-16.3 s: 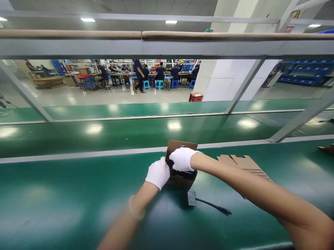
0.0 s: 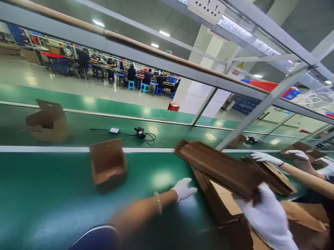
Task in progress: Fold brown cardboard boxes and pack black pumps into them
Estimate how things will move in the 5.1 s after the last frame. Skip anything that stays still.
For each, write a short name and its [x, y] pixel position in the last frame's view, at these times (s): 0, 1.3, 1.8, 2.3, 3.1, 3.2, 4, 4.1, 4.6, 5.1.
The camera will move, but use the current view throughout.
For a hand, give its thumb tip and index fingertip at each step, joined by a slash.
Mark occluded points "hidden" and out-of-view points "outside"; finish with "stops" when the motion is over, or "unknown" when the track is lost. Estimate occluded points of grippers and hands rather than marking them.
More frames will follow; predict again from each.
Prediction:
brown cardboard box: [109, 165] [109, 165] [109, 165] [109, 165] [109, 165] [109, 165] [96, 162] [96, 162] [94, 164] [82, 163]
stack of flat cardboard blanks: [219, 170] [180, 171] stops
black pump with cable: [140, 133] [121, 128] [144, 130] [98, 126] [76, 168] [73, 170] [81, 166] [85, 168] [88, 173] [86, 172]
left hand: [196, 190]/[192, 181] [118, 145]/[113, 138] [142, 134]/[145, 130] [92, 123]/[104, 115] [90, 182]/[102, 159] [85, 183]/[96, 156] [68, 171]/[69, 160] [67, 172]/[68, 160] [68, 175]/[71, 164] [78, 184]/[80, 168]
right hand: [222, 183]/[224, 170] [126, 130]/[126, 134] [147, 150]/[145, 145] [161, 176]/[157, 171] [101, 170]/[97, 156] [100, 175]/[93, 156] [72, 169]/[77, 167] [75, 172]/[78, 172] [78, 179]/[83, 176] [126, 184]/[121, 177]

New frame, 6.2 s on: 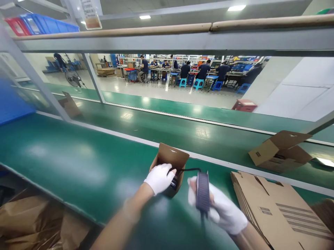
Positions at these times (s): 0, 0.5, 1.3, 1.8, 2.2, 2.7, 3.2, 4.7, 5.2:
brown cardboard box: [170, 169] [171, 170] [170, 169] [172, 166] [175, 159] [164, 122] [154, 123] stops
black pump with cable: [173, 181] [167, 172] [168, 170] [169, 170] [172, 164] [166, 124] [156, 124] stops
brown cardboard box: hidden hidden hidden hidden hidden [309, 237] [307, 241] [217, 232] outside
left hand: [173, 169]/[172, 169] [175, 183]/[173, 179] [163, 176]/[161, 155] [162, 177]/[162, 158] [163, 169]/[162, 154] [151, 124]/[150, 123] [163, 132]/[157, 124] outside/[211, 215] outside/[218, 224]
right hand: [204, 194]/[190, 192] [176, 168]/[173, 166] [180, 183]/[178, 183] [177, 176]/[180, 178] [181, 180]/[179, 176] [295, 188]/[304, 197] [287, 184]/[296, 192] outside [244, 236]/[217, 218]

